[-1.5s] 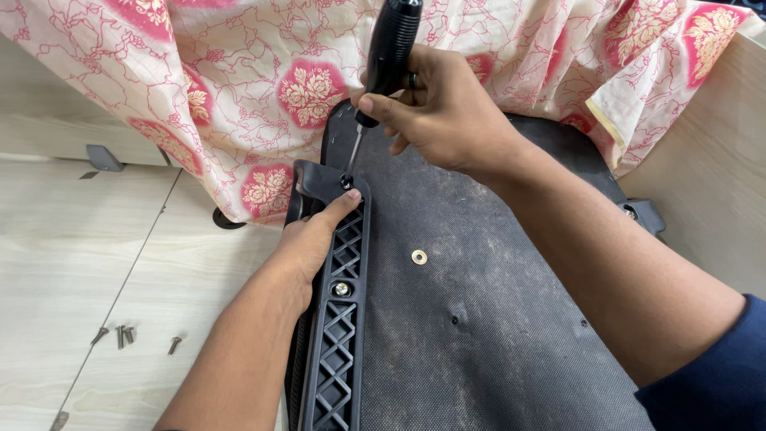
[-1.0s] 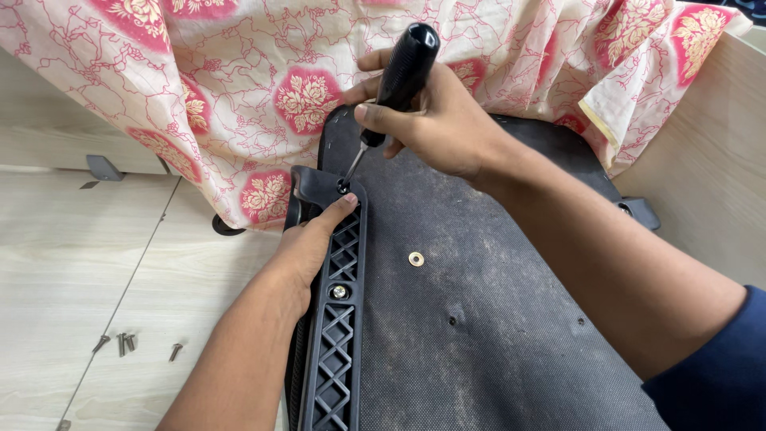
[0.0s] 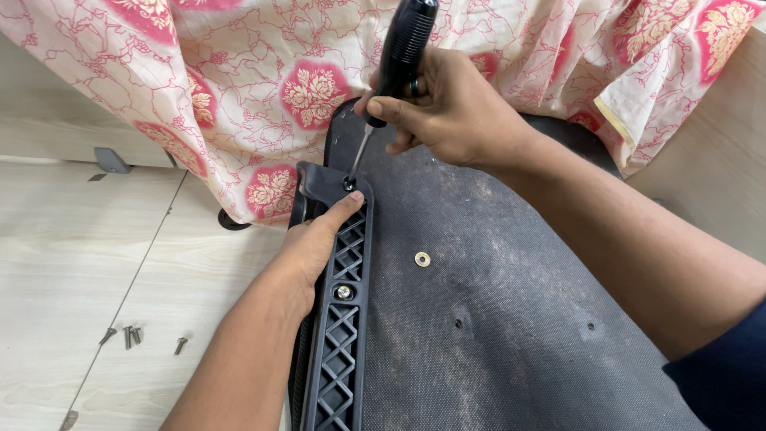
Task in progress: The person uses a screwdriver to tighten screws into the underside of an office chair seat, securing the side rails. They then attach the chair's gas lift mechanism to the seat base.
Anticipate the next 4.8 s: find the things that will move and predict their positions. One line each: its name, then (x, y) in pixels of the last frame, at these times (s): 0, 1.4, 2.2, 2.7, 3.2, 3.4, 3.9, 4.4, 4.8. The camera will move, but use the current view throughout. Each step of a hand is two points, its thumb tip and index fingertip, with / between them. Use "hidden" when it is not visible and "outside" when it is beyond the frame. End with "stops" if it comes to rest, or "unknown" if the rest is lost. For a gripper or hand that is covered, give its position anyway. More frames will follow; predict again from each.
black-handled screwdriver: (387, 86) (381, 79) (373, 80) (362, 82) (374, 81) (372, 82) (379, 92) (378, 98) (369, 101)
left hand: (359, 197)/(358, 228) (364, 191)/(366, 212) (362, 193)/(364, 210) (365, 189)/(368, 209) (366, 191)/(365, 210) stops
right hand: (369, 100)/(379, 90) (344, 93)/(377, 33) (378, 83)/outside (359, 84)/outside (375, 54)/outside (360, 63)/outside (379, 59)/(366, 7) (367, 79)/(352, 1) (358, 93)/(355, 26)

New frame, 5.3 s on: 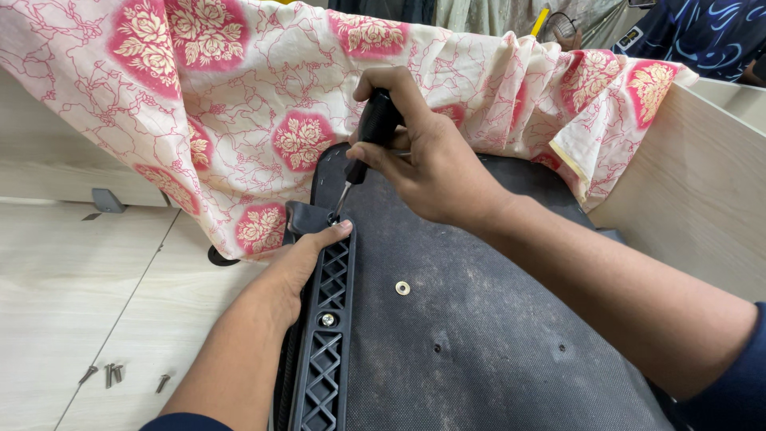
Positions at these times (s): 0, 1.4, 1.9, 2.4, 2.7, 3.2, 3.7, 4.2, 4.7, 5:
black-handled screwdriver: (364, 152) (370, 151) (383, 164) (372, 175) (384, 167) (377, 189) (372, 183) (374, 192) (405, 204) (437, 223)
left hand: (350, 226)/(348, 245) (348, 228)/(344, 246) (346, 226)/(344, 247) (344, 226)/(344, 247) (346, 228)/(342, 248) (342, 256)/(349, 283) (345, 259)/(348, 280) (350, 259)/(343, 282) (313, 264)/(336, 304) (299, 307)/(315, 354)
right hand: (358, 155)/(363, 96) (359, 128)/(367, 115) (409, 176)/(382, 168) (394, 185)/(378, 177) (390, 185)/(375, 171) (400, 189)/(379, 179) (386, 191)/(383, 179) (380, 195)/(380, 186) (398, 216)/(401, 192) (447, 240)/(440, 222)

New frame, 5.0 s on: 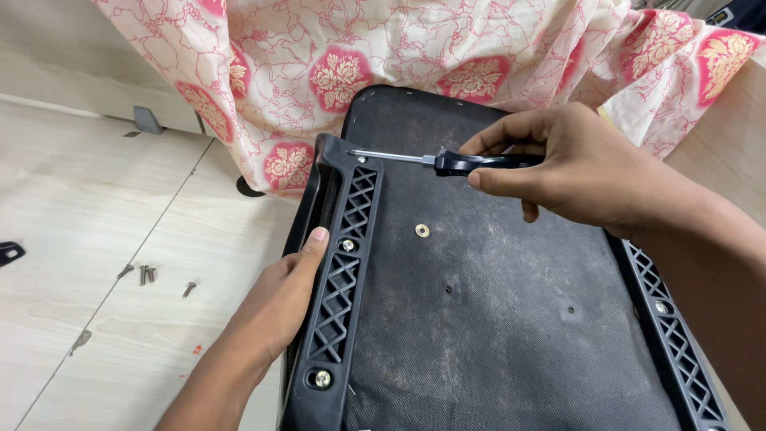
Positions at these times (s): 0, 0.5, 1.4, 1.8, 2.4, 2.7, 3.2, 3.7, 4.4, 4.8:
black-handled screwdriver: (464, 164) (483, 212) (485, 290) (430, 310) (396, 338) (375, 359) (337, 370) (395, 294) (315, 351) (260, 382)
silver screw: (322, 378) (322, 378) (322, 378) (322, 378) (322, 378) (322, 378) (302, 369) (315, 343) (301, 373) (296, 386)
left hand: (320, 232)/(328, 283) (288, 263)/(290, 293) (328, 304)/(309, 320) (321, 301)/(317, 312) (319, 295)/(305, 308) (319, 294)/(303, 311) (314, 294)/(307, 313) (312, 292)/(305, 314) (295, 291)/(301, 326) (304, 290)/(305, 323)
right hand: (472, 179)/(467, 166) (523, 214)/(515, 184) (515, 259)/(515, 194) (430, 309)/(505, 188) (382, 296)/(475, 181) (359, 330)/(442, 200) (320, 334)/(359, 222) (381, 267)/(455, 183) (298, 302)/(305, 208) (244, 335)/(229, 202)

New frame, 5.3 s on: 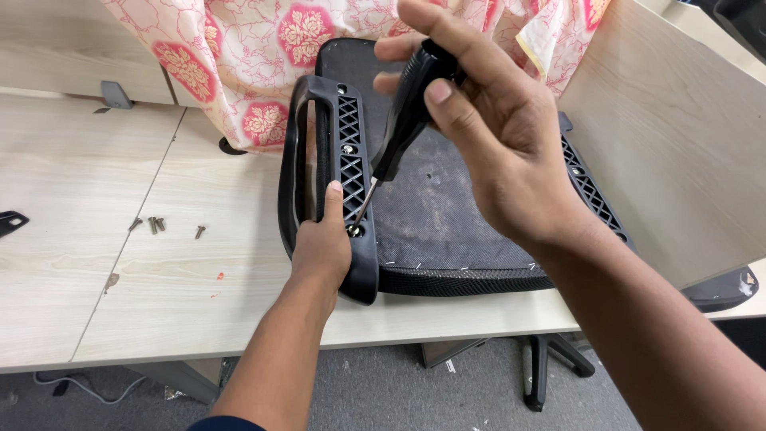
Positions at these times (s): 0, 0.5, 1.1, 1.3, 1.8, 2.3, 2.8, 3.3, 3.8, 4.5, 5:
black-handled screwdriver: (397, 139) (427, 157) (430, 176) (429, 176) (444, 177) (452, 178) (461, 172) (452, 159) (429, 150) (399, 135) (390, 127)
left hand: (335, 187)/(326, 233) (337, 189)/(337, 233) (339, 185)/(348, 228) (344, 186)/(349, 225) (341, 189)/(335, 231) (341, 189)/(344, 229) (341, 190)/(326, 233) (345, 189)/(329, 234) (365, 171)/(352, 201) (371, 170)/(361, 212) (365, 167)/(363, 199)
right hand: (441, 100)/(420, 28) (440, 124)/(410, 52) (448, 153)/(425, 83) (438, 154)/(418, 89) (445, 153)/(434, 80) (464, 160)/(454, 99) (489, 166)/(485, 90) (474, 143)/(470, 64) (441, 119)/(427, 52) (418, 95)/(398, 32) (403, 80)/(398, 26)

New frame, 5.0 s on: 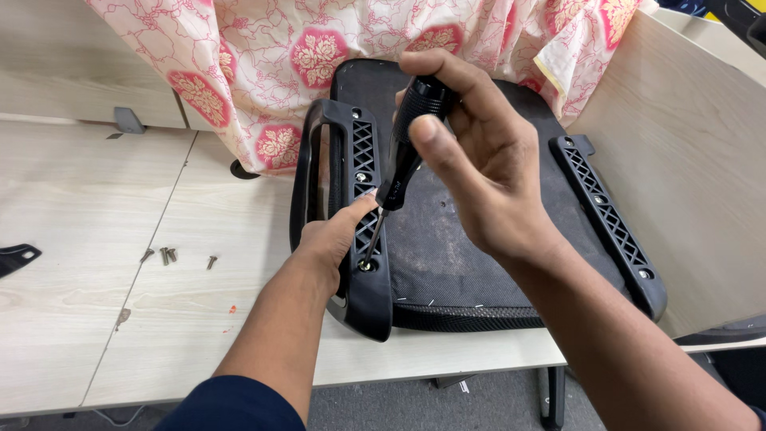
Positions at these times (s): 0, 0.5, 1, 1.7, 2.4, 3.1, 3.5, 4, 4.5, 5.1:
black-handled screwdriver: (402, 168) (389, 167) (404, 168) (442, 206) (425, 189) (441, 171) (435, 181) (464, 185) (453, 176) (446, 174)
silver screw: (365, 265) (370, 256) (400, 256) (447, 265) (445, 257) (444, 254) (435, 260) (448, 275) (436, 271) (426, 267)
left hand: (376, 193)/(374, 222) (375, 192)/(371, 223) (382, 194)/(375, 231) (380, 196)/(377, 222) (379, 217)/(378, 234) (382, 196)/(382, 229) (380, 201)/(379, 232) (376, 206)/(374, 231) (374, 201)/(374, 228) (385, 196)/(362, 230)
right hand: (416, 122)/(411, 64) (384, 133)/(376, 67) (427, 138)/(391, 80) (433, 194)/(406, 127) (420, 186)/(396, 110) (450, 149)/(429, 81) (433, 164)/(422, 91) (494, 161)/(474, 86) (477, 151)/(469, 78) (481, 142)/(463, 83)

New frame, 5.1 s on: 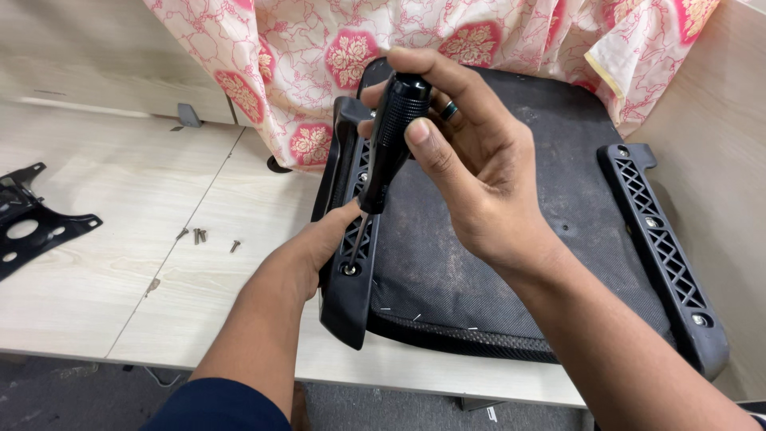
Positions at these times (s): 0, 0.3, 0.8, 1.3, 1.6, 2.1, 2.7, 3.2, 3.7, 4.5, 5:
black-handled screwdriver: (382, 170) (388, 164) (400, 168) (376, 179) (383, 182) (375, 180) (378, 180) (378, 184) (379, 184) (379, 180) (390, 178)
left hand: (374, 195)/(361, 230) (378, 187)/(380, 225) (378, 174)/(384, 218) (383, 178)/(381, 226) (381, 172)/(379, 217) (381, 183)/(371, 217) (378, 179)/(361, 219) stops
right hand: (417, 134)/(404, 69) (430, 112)/(414, 55) (425, 141)/(434, 73) (410, 160)/(391, 84) (405, 149)/(396, 79) (398, 150)/(398, 77) (381, 147)/(388, 65) (377, 150)/(391, 74) (391, 145)/(397, 77) (376, 139)/(390, 67) (411, 140)/(414, 63)

